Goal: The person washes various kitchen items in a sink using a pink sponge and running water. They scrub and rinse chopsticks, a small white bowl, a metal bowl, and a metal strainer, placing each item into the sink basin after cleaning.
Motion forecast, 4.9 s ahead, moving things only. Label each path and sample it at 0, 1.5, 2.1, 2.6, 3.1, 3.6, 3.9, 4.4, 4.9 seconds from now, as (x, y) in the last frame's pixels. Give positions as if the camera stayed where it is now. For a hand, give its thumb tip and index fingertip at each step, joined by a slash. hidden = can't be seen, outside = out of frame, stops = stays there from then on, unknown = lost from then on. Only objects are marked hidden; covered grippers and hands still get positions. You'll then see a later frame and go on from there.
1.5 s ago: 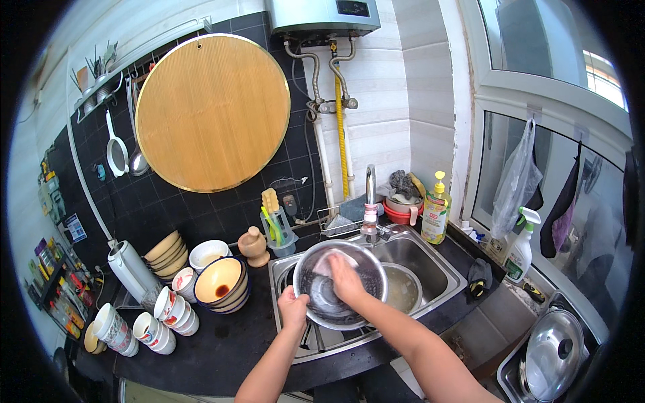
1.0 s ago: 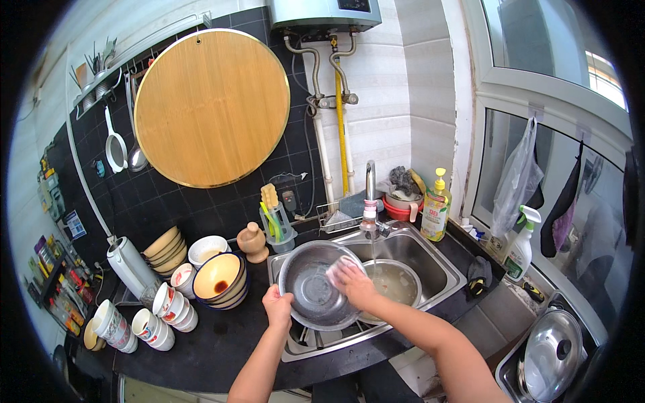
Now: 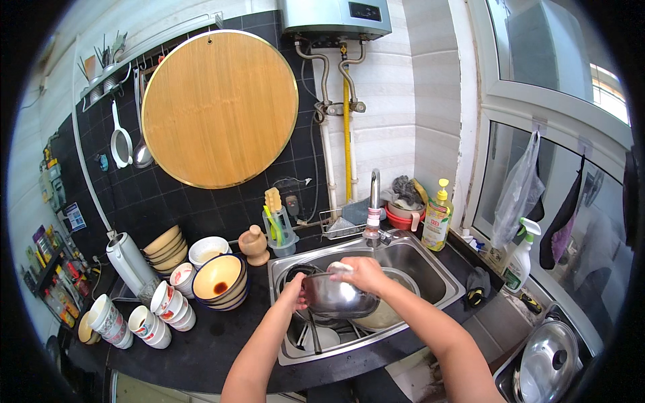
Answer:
small steel bowl: (340, 295) (299, 260) (291, 270) (310, 285) (325, 276) (311, 280) (295, 272) (280, 263) (212, 252)
pink sponge: (340, 268) (323, 275) (322, 279) (297, 245) (337, 305) (383, 298) (389, 301) (387, 302) (383, 300)
left hand: (305, 276)/(307, 287) (258, 266)/(275, 260) (254, 274)/(271, 268) (287, 275)/(289, 276) (326, 297)/(319, 292) (320, 311)/(318, 305) (304, 301)/(306, 300) (293, 292)/(295, 289) (240, 279)/(234, 270)
right hand: (333, 279)/(334, 270) (311, 294)/(313, 271) (320, 290)/(317, 270) (306, 249)/(301, 245) (344, 279)/(331, 282) (388, 284)/(381, 286) stops

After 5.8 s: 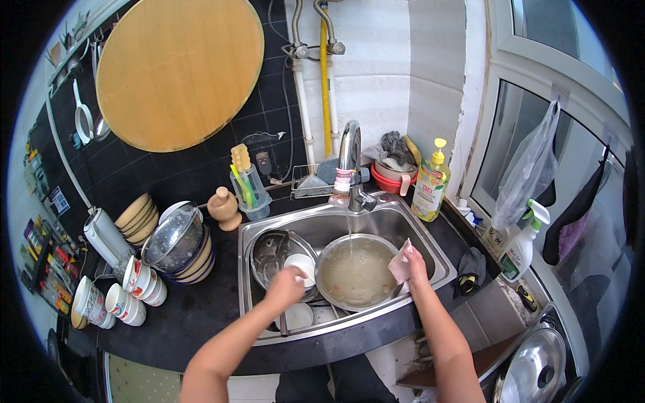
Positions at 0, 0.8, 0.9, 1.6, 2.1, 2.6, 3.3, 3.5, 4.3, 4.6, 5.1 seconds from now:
large steel basin: (359, 272) (362, 269) (362, 269) (354, 278) (348, 266) (322, 250) (320, 264) (318, 273) (311, 279) stops
pink sponge: (400, 264) (402, 265) (402, 265) (400, 266) (398, 266) (397, 266) (400, 248) (357, 266) (339, 298) (300, 272) (357, 246)
left hand: (305, 284)/(303, 279) (339, 285)/(333, 287) (337, 282)/(332, 282) (324, 264)/(319, 265) (336, 256)/(332, 256) (327, 251)/(328, 247) (286, 268)/(284, 264) (284, 283)/(277, 279) (280, 303)/(273, 287) stops

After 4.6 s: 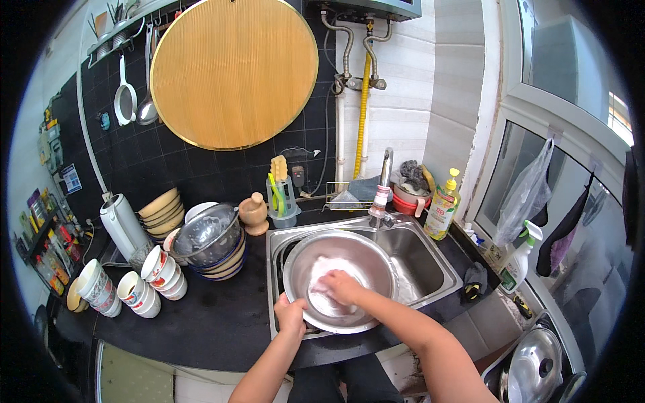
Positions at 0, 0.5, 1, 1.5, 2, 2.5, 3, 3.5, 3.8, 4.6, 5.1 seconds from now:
large steel basin: (339, 281) (343, 281) (347, 289) (347, 289) (357, 292) (361, 290) (362, 288) (371, 297) (364, 289) (358, 286) (361, 292)
pink sponge: (321, 278) (376, 255) (291, 265) (383, 261) (291, 279) (303, 292) (324, 316) (405, 269) (408, 284) (377, 312) (382, 316)
left hand: (306, 303)/(300, 289) (307, 303)/(303, 289) (305, 309)/(301, 294) (305, 304)/(301, 290) (310, 303)/(307, 288) (311, 305)/(311, 284) (314, 285)/(317, 283) (321, 303)/(321, 288) (315, 299)/(314, 284) (312, 295)/(307, 285) (309, 292)/(297, 279)
right hand: (328, 292)/(321, 282) (378, 278)/(377, 270) (303, 271)/(293, 261) (389, 266)/(389, 253) (306, 291)/(295, 277) (310, 311)/(303, 290) (338, 328)/(327, 318) (410, 288)/(408, 282) (403, 302)/(403, 298) (370, 318)/(384, 306) (375, 336)/(376, 319)

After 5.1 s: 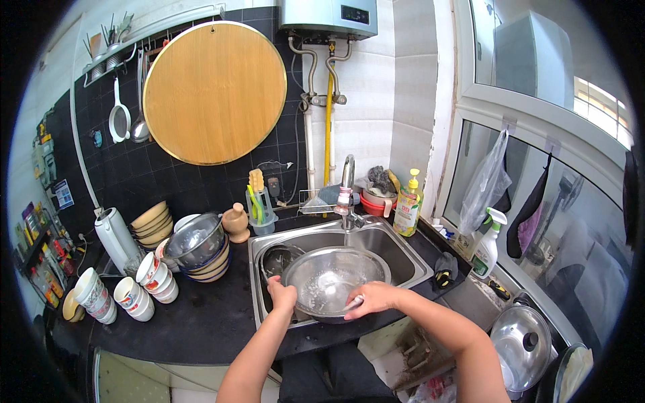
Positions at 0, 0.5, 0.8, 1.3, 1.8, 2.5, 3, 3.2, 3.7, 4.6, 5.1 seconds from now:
large steel basin: (336, 283) (343, 285) (353, 288) (338, 267) (287, 254) (275, 244) (262, 233) (259, 233) (257, 237) (268, 228) (285, 265)
pink sponge: (355, 301) (364, 284) (367, 252) (375, 230) (328, 235) (280, 197) (315, 217) (297, 211) (290, 214) (318, 235) (318, 283)
left hand: (290, 288)/(278, 277) (325, 311)/(318, 304) (336, 292)/(336, 291) (325, 255)/(321, 258) (265, 237)/(262, 246) (252, 224)/(253, 241) (218, 217)/(231, 226) (214, 220)/(229, 227) (216, 219)/(228, 227) (219, 208)/(237, 216) (276, 239)/(272, 239)
right hand: (349, 318)/(351, 306) (362, 299)/(358, 289) (367, 269)/(364, 264) (382, 238)/(383, 241) (331, 251)/(333, 250) (282, 214)/(276, 199) (313, 227)/(316, 218) (289, 236)/(287, 216) (287, 233)/(282, 216) (313, 250)/(315, 238) (321, 269)/(310, 273)

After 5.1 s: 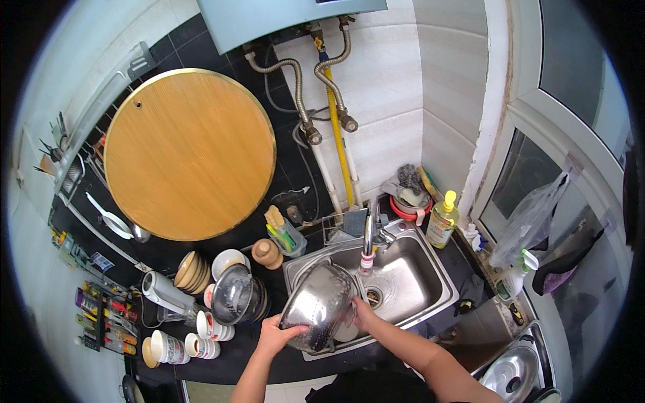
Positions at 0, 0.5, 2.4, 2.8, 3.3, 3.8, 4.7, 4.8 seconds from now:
large steel basin: (319, 306) (339, 324) (396, 288) stops
pink sponge: (350, 314) (384, 314) (419, 259) (386, 283) (374, 281) stops
left hand: (304, 327)/(300, 320) (344, 352)/(332, 342) (350, 322)/(350, 320) (342, 327)/(344, 327) (358, 331)/(358, 329) (374, 328)/(367, 317) (374, 315)/(369, 315) (373, 318)/(373, 320)
right hand: (353, 296)/(343, 299) (391, 292)/(379, 297) (435, 278)/(430, 265) (402, 294)/(397, 288) (378, 322)/(377, 310) (403, 323)/(402, 317) (427, 299)/(425, 298) (426, 298)/(425, 297)

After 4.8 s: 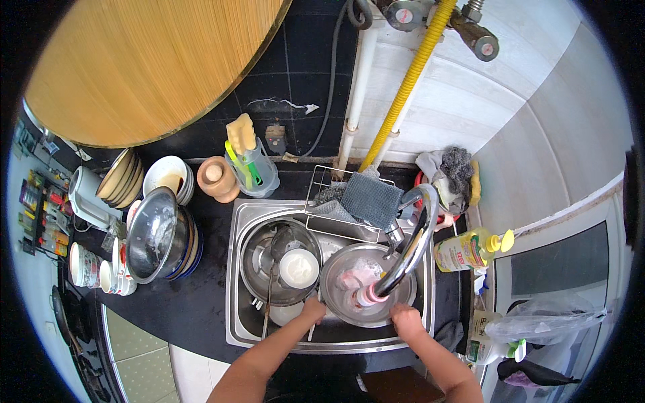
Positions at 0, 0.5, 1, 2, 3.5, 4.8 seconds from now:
pink sponge: (358, 277) (358, 277) (358, 277) (358, 277) (353, 294) (296, 267)
bunch of chopsticks: (313, 324) (285, 316) (275, 309) (269, 302) (299, 311) (272, 318)
left hand: (324, 305)/(323, 306) (293, 321)/(291, 325) (281, 319)/(283, 320) (272, 318)/(271, 321) (298, 328)/(300, 325) (282, 332)/(282, 326)
right hand: (396, 318)/(395, 317) (395, 313)/(394, 310) (351, 312)/(345, 306) (314, 321)/(314, 320) (355, 295)/(358, 284) (290, 275)/(296, 260)

